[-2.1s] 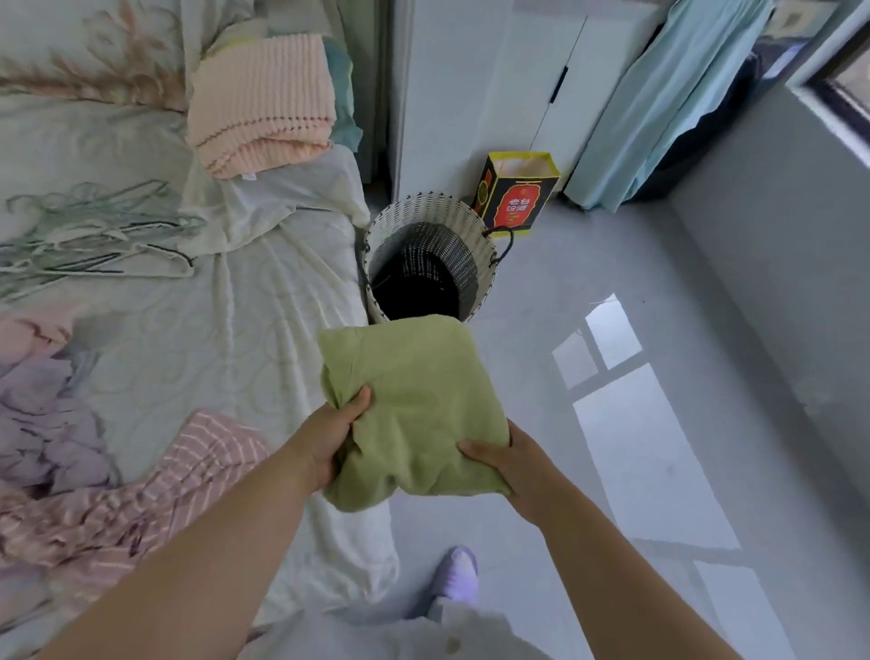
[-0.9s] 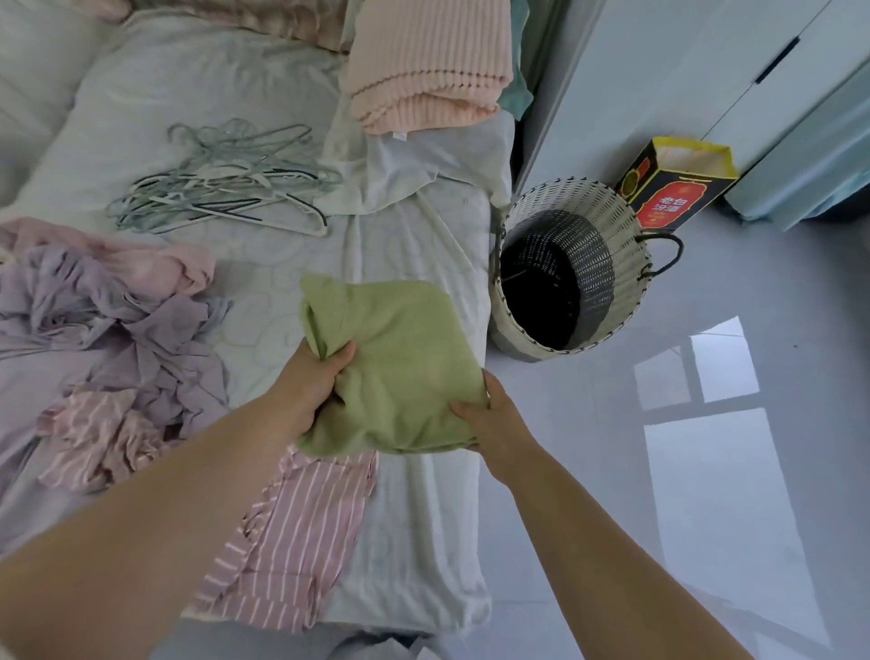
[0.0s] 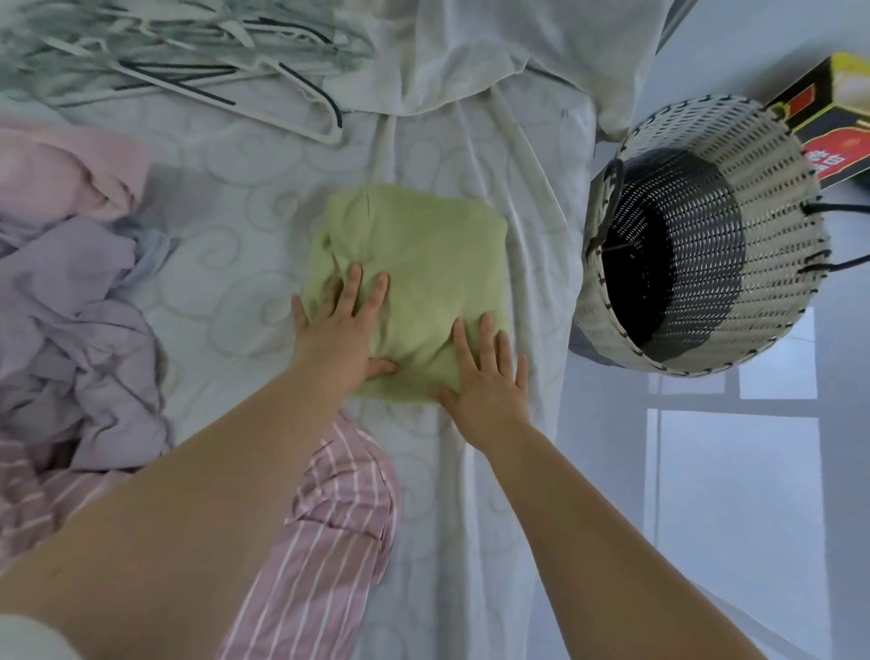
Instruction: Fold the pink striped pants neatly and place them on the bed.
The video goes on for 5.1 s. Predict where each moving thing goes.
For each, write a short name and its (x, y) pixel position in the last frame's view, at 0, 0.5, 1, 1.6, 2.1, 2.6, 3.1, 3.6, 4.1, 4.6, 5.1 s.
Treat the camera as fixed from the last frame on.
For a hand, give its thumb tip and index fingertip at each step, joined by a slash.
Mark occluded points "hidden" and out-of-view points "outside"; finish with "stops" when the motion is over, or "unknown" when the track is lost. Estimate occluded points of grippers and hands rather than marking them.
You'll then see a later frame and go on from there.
green hoodie: (411, 288) (396, 263) stops
pink striped pants: (319, 531) (319, 531) (278, 505) (182, 432) (113, 410) (192, 369) (322, 374) (335, 10) (321, 344) (333, 430) (356, 417)
left hand: (402, 359)/(381, 269) (54, 532)/(26, 407) outside unknown
right hand: (435, 380)/(462, 318) (273, 579)/(307, 467) (23, 545)/(50, 536) unknown

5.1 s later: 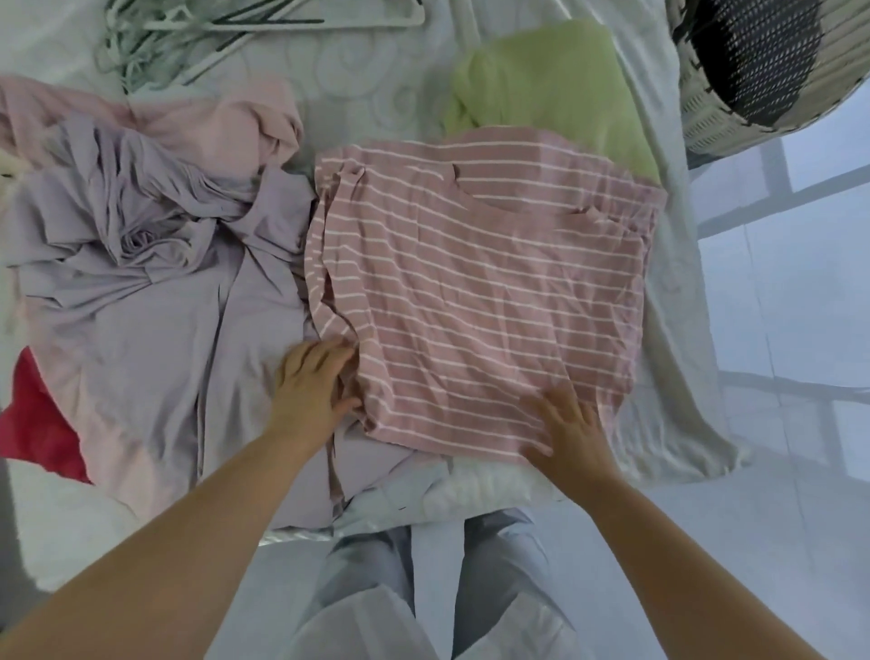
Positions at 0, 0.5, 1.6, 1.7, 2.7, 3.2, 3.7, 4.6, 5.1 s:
pink striped pants: (483, 297) (479, 295) (460, 303) (464, 286) (475, 242) (481, 242) (422, 268) (408, 284) (494, 173)
left hand: (350, 406)/(346, 355) (350, 366)/(339, 372) (225, 372)/(244, 360) (236, 299)/(245, 286) (330, 249)/(313, 266) (331, 256)/(325, 269) (331, 312)/(316, 279) (345, 294)/(323, 289) (411, 188)/(412, 170)
right hand: (519, 443)/(522, 389) (543, 467)/(554, 407) (638, 445)/(621, 425) (662, 375)/(647, 358) (594, 309)/(619, 314) (621, 312)/(637, 302) (462, 300)/(476, 255) (447, 330)/(476, 302) (574, 190)/(578, 141)

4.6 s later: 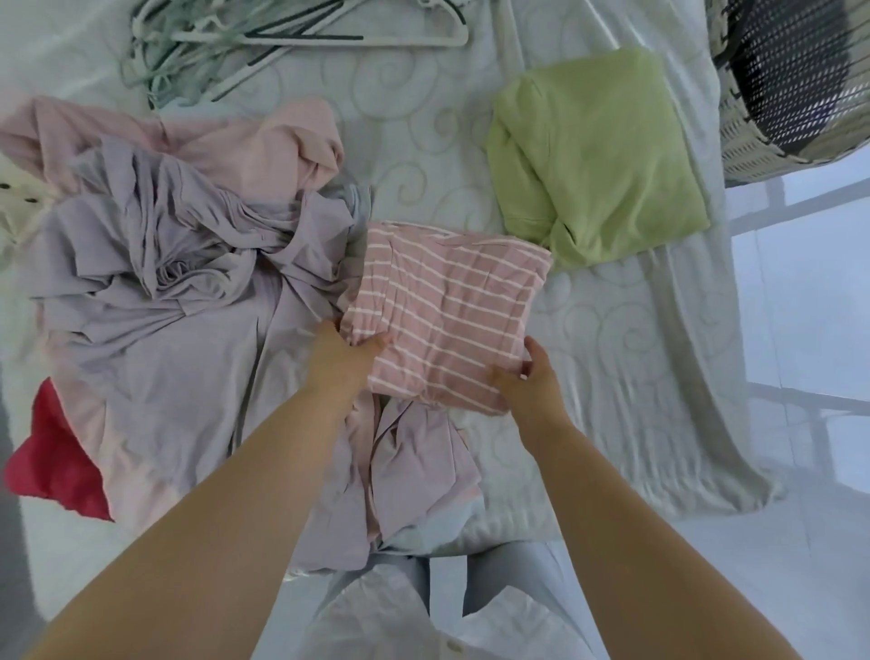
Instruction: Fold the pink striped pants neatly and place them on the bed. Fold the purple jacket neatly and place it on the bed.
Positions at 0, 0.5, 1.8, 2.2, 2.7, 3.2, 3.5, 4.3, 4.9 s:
green hoodie: (595, 156) (595, 156) (595, 156) (585, 148) (570, 138) (548, 158) stops
pink striped pants: (446, 316) (571, 219) (590, 161) (603, 171) (591, 235) (573, 250) stops
purple jacket: (204, 320) (204, 320) (204, 320) (204, 320) (204, 320) (204, 320) (204, 320) (204, 320) (235, 353)
left hand: (388, 330)/(361, 322) (487, 240)/(493, 224) (590, 166)/(522, 119) (591, 174)/(548, 107) (562, 239)/(534, 162) (528, 306)/(479, 235) (469, 336)/(399, 272) (149, 277)/(90, 190) (70, 186)/(69, 190)
right hand: (491, 367)/(516, 335) (663, 251)/(665, 198) (635, 173)/(663, 111) (649, 174)/(672, 110) (626, 247)/(660, 178) (610, 295)/(654, 235) (551, 342)/(546, 288) (287, 353)/(309, 298) (296, 218)/(284, 207)

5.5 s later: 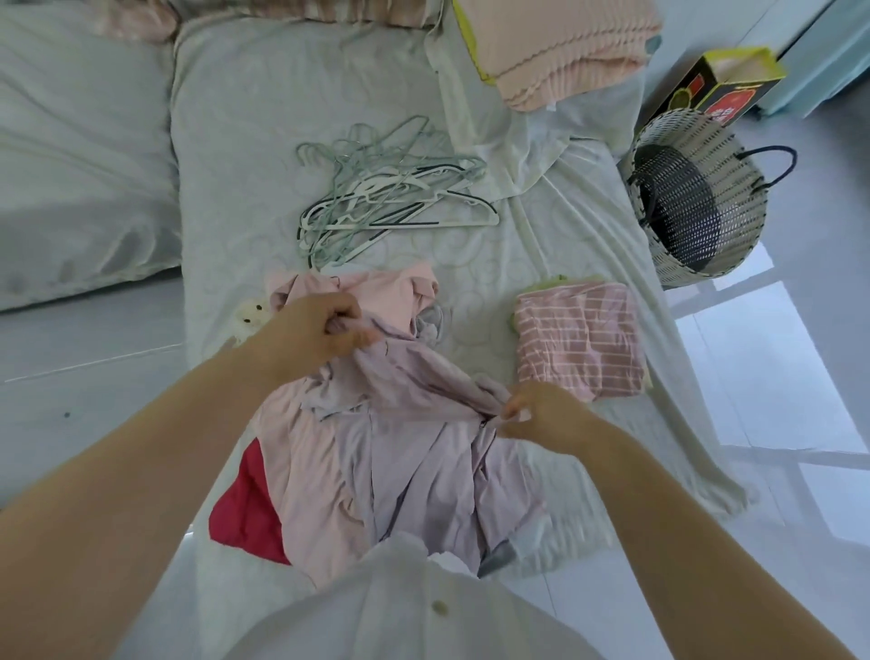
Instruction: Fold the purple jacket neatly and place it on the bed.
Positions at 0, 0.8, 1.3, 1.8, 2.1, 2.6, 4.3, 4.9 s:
purple jacket: (415, 442) (448, 487) (458, 476) (459, 472) (447, 455) (461, 407) (423, 391) (412, 400)
left hand: (377, 335)/(347, 339) (447, 456)/(426, 464) (481, 391)/(465, 318) (491, 331)/(497, 354) (491, 319)/(497, 321) (431, 402)/(429, 319) (205, 343)/(191, 354) (387, 522)/(388, 494)
right hand: (497, 429)/(497, 420) (470, 422)/(460, 400) (523, 333)/(519, 368) (510, 356)/(488, 267) (483, 346)/(528, 243) (524, 242)/(523, 226) (630, 386)/(643, 393) (461, 515)/(484, 476)

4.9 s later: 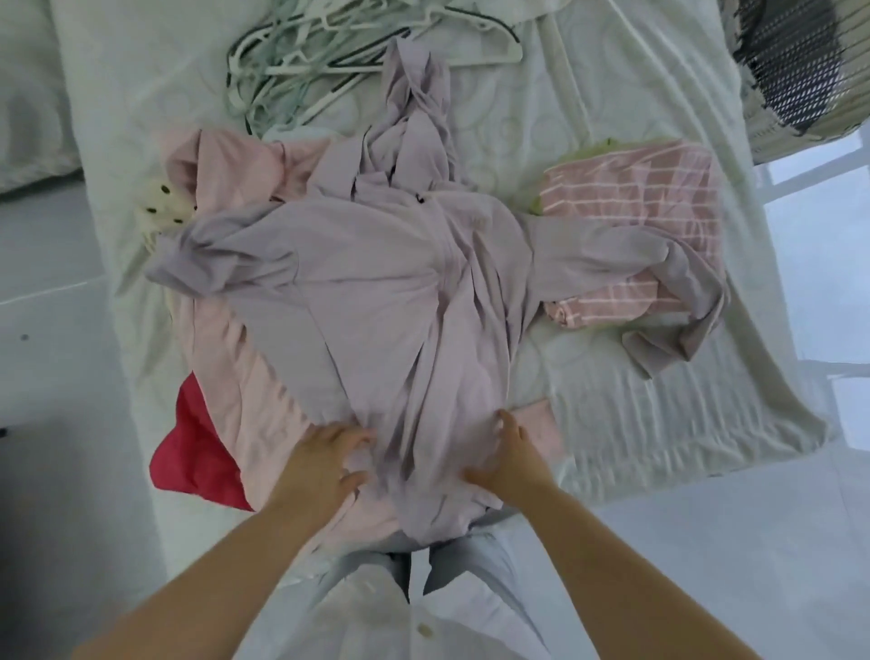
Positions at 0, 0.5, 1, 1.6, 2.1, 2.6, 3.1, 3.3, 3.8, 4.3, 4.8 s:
purple jacket: (401, 320) (427, 325) (413, 333) (422, 347) (429, 334) (429, 365) (420, 371) (415, 362) (388, 348) (393, 337) (366, 357)
left hand: (366, 475)/(369, 439) (397, 498)/(404, 465) (296, 481)/(308, 468) (277, 515)/(319, 501) (334, 459)/(331, 463) (292, 491)/(288, 505) (264, 392)/(232, 363) (203, 325)/(152, 283) (186, 287)/(184, 291) (70, 345)/(52, 354) outside
right hand: (462, 463)/(493, 413) (600, 446)/(593, 419) (567, 463)/(557, 412) (601, 489)/(599, 429) (563, 444)/(572, 453) (642, 444)/(648, 456) (442, 438)/(439, 388) (348, 438)/(351, 374) (237, 341)/(215, 304) (283, 372)/(288, 291) (286, 419)/(296, 341)

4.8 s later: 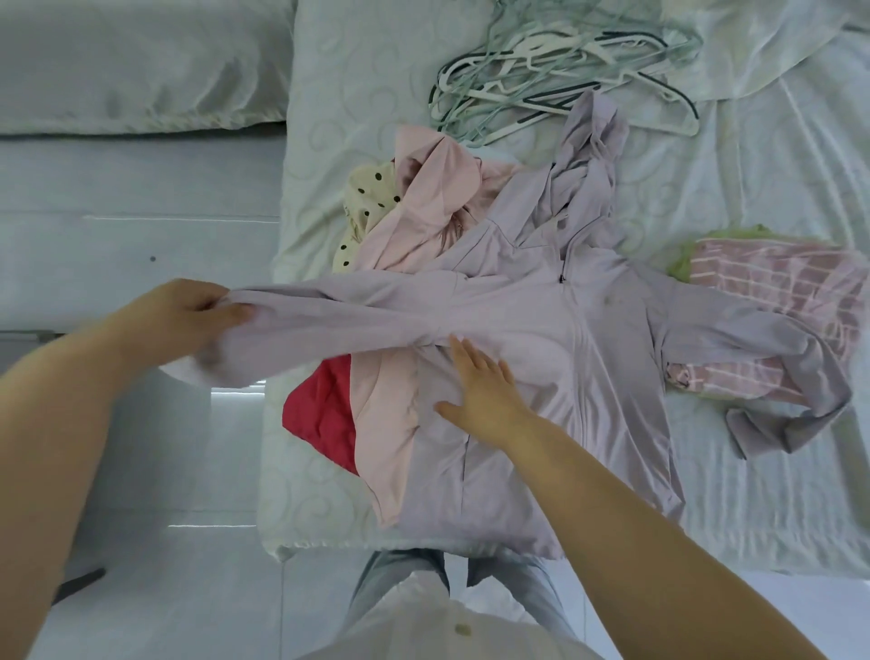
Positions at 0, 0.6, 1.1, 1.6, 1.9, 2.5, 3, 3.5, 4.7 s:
purple jacket: (544, 367) (551, 382) (540, 378) (551, 367) (534, 363) (518, 372) (497, 376) (512, 368) (588, 386)
left hand: (252, 307)/(224, 332) (458, 341)/(448, 286) (412, 286)/(422, 237) (423, 300)/(416, 289) (400, 293)/(386, 260) (460, 331)/(475, 287) (401, 356)/(451, 316) (631, 356)/(647, 283) (674, 353)/(639, 359)
right hand: (433, 399)/(453, 333) (466, 424)/(474, 406) (677, 365)/(662, 357) (816, 298)/(788, 313) (690, 290)/(672, 307) (755, 338)/(788, 309) outside outside (812, 297)/(825, 291)

